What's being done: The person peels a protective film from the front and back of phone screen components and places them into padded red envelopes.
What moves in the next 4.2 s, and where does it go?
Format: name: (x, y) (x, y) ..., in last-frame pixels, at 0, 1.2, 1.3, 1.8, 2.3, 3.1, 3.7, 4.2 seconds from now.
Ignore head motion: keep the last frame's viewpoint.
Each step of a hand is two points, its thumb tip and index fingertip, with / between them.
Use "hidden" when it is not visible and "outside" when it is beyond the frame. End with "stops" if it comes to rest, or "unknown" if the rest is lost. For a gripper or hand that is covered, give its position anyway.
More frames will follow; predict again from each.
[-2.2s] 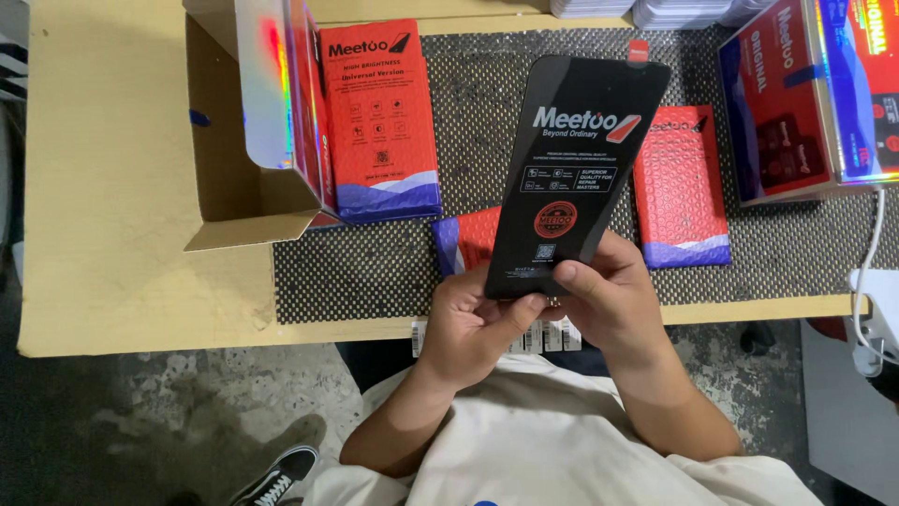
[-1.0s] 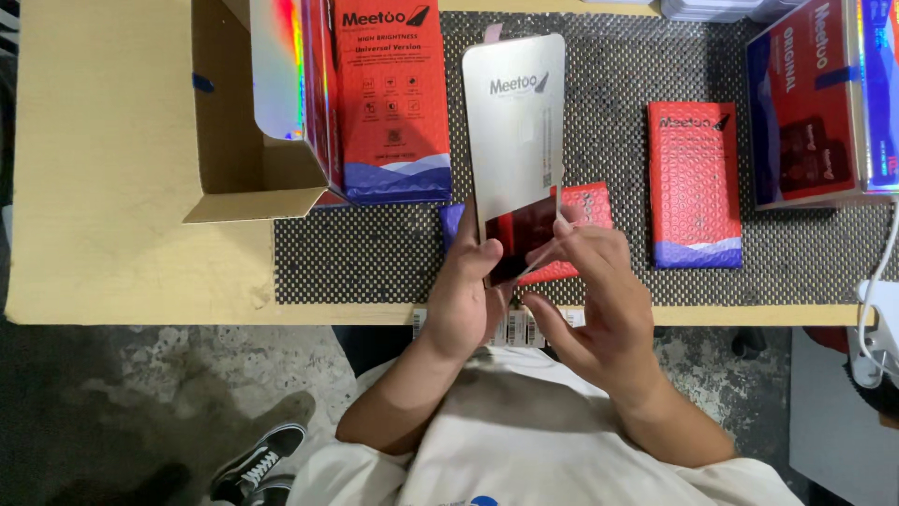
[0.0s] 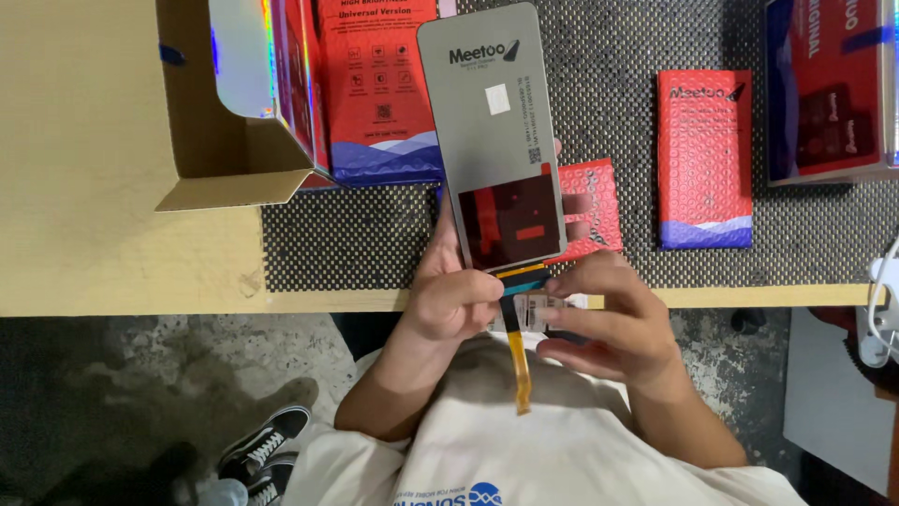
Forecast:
phone screen: (492, 141) (542, 182) (550, 185) (546, 184) (546, 189) (492, 164) (545, 185) (627, 163)
white barcode sticker: hidden (649, 256) (600, 242) (532, 215) (517, 222) (481, 181) (529, 208) hidden
left hand: (504, 290)/(479, 153) (521, 314)/(523, 196) (529, 315)/(528, 199) (528, 312)/(531, 199) (531, 311)/(537, 215) (486, 294)/(496, 189) (548, 307)/(562, 220) (583, 274)/(581, 168)
right hand: (537, 342)/(541, 320) (664, 292)/(669, 279) (604, 280)/(629, 250) (511, 212)/(537, 200) (506, 197)/(613, 133) (564, 305)/(625, 237) (559, 288)/(612, 226) (608, 236)/(615, 189)

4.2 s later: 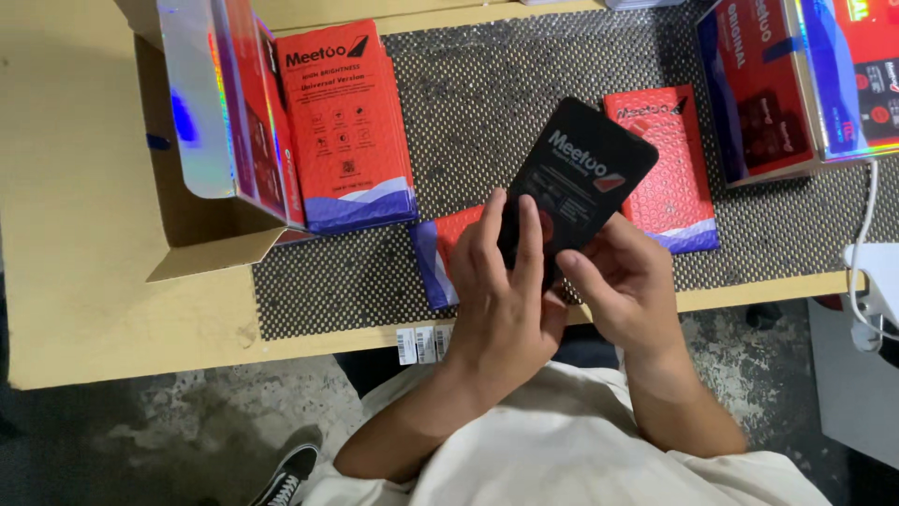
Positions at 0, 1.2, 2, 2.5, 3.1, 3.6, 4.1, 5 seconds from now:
phone screen: (576, 190) (631, 151) hidden hidden hidden hidden hidden hidden
red padded envelope: (455, 250) (539, 240) (631, 159) (660, 165) (651, 167) stops
red padded envelope: (346, 126) (346, 126) (346, 126) (357, 151) (492, 228) (536, 247) (550, 276) (500, 239)
left hand: (552, 296)/(529, 201) (563, 287)/(507, 189) (462, 282)/(407, 192) (409, 270)/(370, 214) (424, 294)/(417, 269) (495, 309)/(448, 217) (503, 319)/(484, 238) (498, 292)/(478, 282)
right hand: (570, 258)/(572, 214) (637, 204)/(643, 151) (645, 221)/(649, 149) (638, 205)/(690, 152) (652, 250)/(674, 171) (661, 239)/(658, 231) (610, 291)/(591, 290) (733, 228)/(702, 190)

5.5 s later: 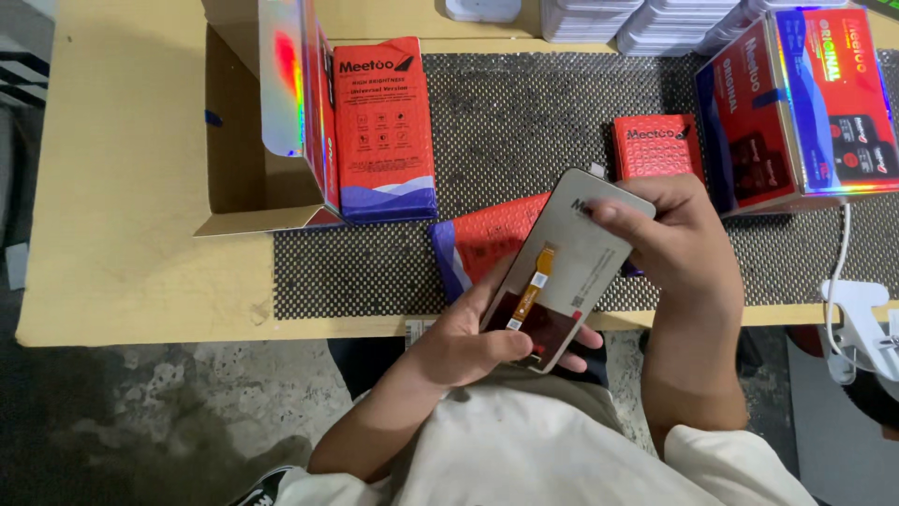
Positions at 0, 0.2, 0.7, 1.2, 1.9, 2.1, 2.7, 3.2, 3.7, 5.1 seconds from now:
phone screen: (565, 270) (540, 229) (516, 178) (520, 164) (516, 161) (478, 146) (489, 162) (494, 164) (488, 157) (548, 208)
left hand: (528, 337)/(558, 256) (523, 309)/(529, 225) (513, 273)/(504, 187) (514, 259)/(502, 181) (501, 257)/(498, 182) (485, 255)/(466, 153) (471, 290)/(455, 176) (481, 288)/(460, 166) (493, 272)/(474, 160) (521, 305)/(523, 293)
right hand: (600, 211)/(606, 224) (605, 196)/(617, 148) (522, 256)/(532, 248) (510, 242)/(529, 211) (522, 265)/(533, 248) (540, 346)/(552, 342) (496, 310)/(496, 321) (506, 312)/(503, 319) (524, 358)/(525, 346) (566, 242)/(564, 210)

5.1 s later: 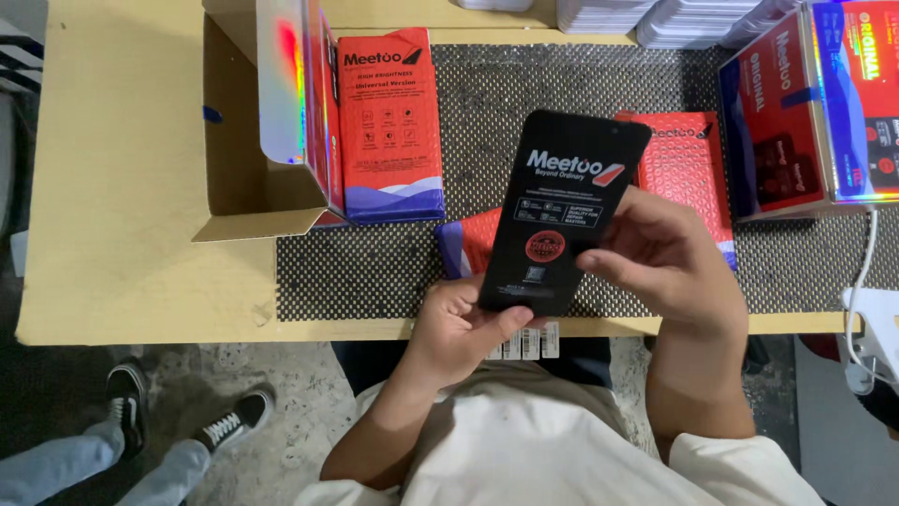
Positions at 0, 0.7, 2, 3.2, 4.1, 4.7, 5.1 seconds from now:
phone screen: (562, 214) (580, 232) (512, 149) (545, 168) (566, 181) (568, 182) (544, 177)
printed clear protective film: (562, 214) (577, 238) (593, 323) (586, 191) (578, 185) (577, 183) (544, 177)
left hand: (531, 313)/(533, 300) (550, 331)/(545, 325) (535, 262)/(527, 236) (527, 280)/(529, 266) (538, 291)/(537, 271) (539, 292)/(538, 271) (531, 285)/(527, 270)
right hand: (580, 250)/(579, 216) (601, 211)/(620, 213) (673, 410)/(677, 400) (670, 114)/(691, 109) (661, 85)/(668, 75) (655, 75)/(674, 66) (561, 322)/(530, 281)

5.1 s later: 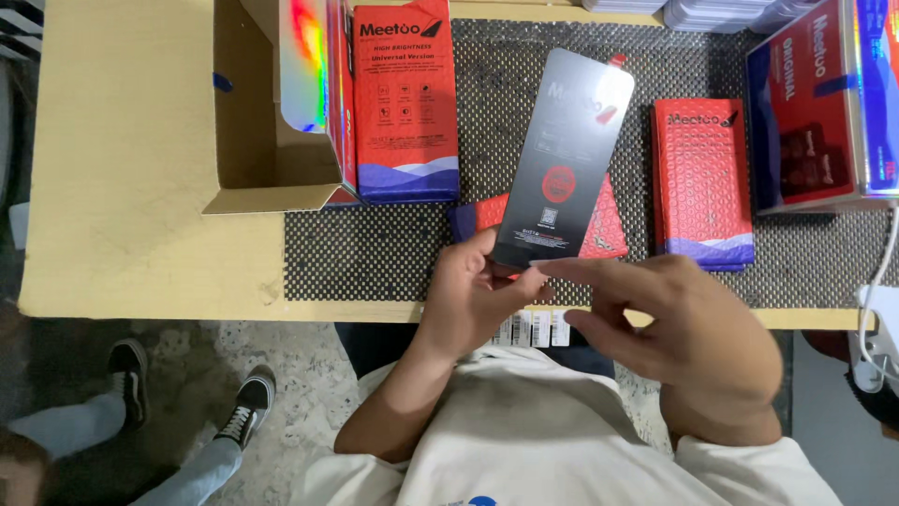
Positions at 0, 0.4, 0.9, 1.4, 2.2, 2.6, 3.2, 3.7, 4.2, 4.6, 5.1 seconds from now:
phone screen: (563, 162) (583, 173) (571, 159) (584, 156) (592, 165) (603, 157) (527, 160) (511, 166) (518, 171) (550, 193) (545, 203)
printed clear protective film: (563, 162) (583, 173) (571, 159) (584, 156) (592, 165) (603, 157) hidden hidden hidden hidden hidden
white barcode sticker: (560, 329) (560, 329) (560, 329) (560, 329) (560, 329) (560, 329) (560, 329) (560, 329) (560, 329) (653, 274) (565, 220)
left hand: (544, 273)/(541, 258) (548, 290)/(546, 280) (538, 283)/(537, 264) (552, 284)/(551, 262) (555, 283)/(554, 268) (561, 281)/(542, 221) (513, 242)/(536, 182) (522, 308)/(516, 190) (529, 289)/(536, 208) (542, 308)/(555, 223) (544, 309)/(543, 214)
right hand: (577, 312)/(547, 268) (662, 195)/(632, 139) (633, 214)/(621, 199) (560, 257)/(558, 224) (601, 235)/(565, 245) (583, 239)/(579, 233) (524, 295)/(545, 226) (540, 347)/(536, 334) (597, 372)/(570, 337) (677, 317)/(657, 298) (554, 221)/(581, 220)

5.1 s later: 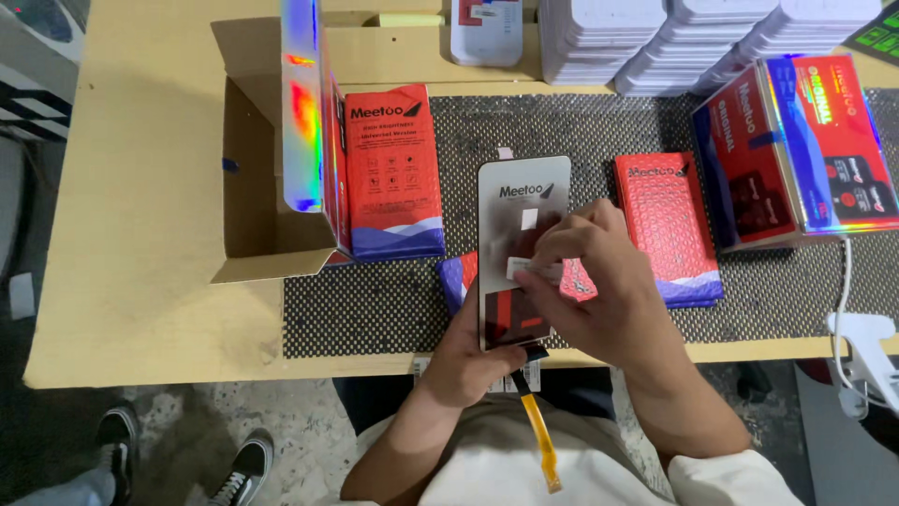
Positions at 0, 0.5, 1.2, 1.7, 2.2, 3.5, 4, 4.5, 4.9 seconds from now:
red padded envelope: (464, 278) (464, 278) (464, 278) (464, 278) (464, 278) (589, 264) (593, 254) (586, 252) (702, 184)
phone screen: (520, 253) (518, 259) (547, 268) (501, 259) (534, 245) (717, 171) (634, 209) hidden hidden
printed clear protective film: hidden hidden hidden hidden hidden (717, 171) (634, 209) hidden hidden
white barcode sticker: (531, 270) (507, 268) (530, 279) (496, 261) hidden hidden hidden hidden hidden
left hand: (526, 351)/(519, 263) (524, 353)/(514, 266) (534, 373)/(534, 274) (516, 400)/(514, 275) (537, 331)/(544, 258) (593, 322)/(554, 220) (589, 301)/(544, 208) (612, 315)/(518, 206) (503, 298)/(456, 218)
right hand: (523, 271)/(545, 269) (494, 270)/(537, 247) (518, 267)/(618, 215) (578, 334)/(577, 313) (568, 340)/(568, 267) (677, 238)/(700, 184) (649, 262)/(632, 229) (576, 355)/(582, 261) (709, 240)/(742, 171)

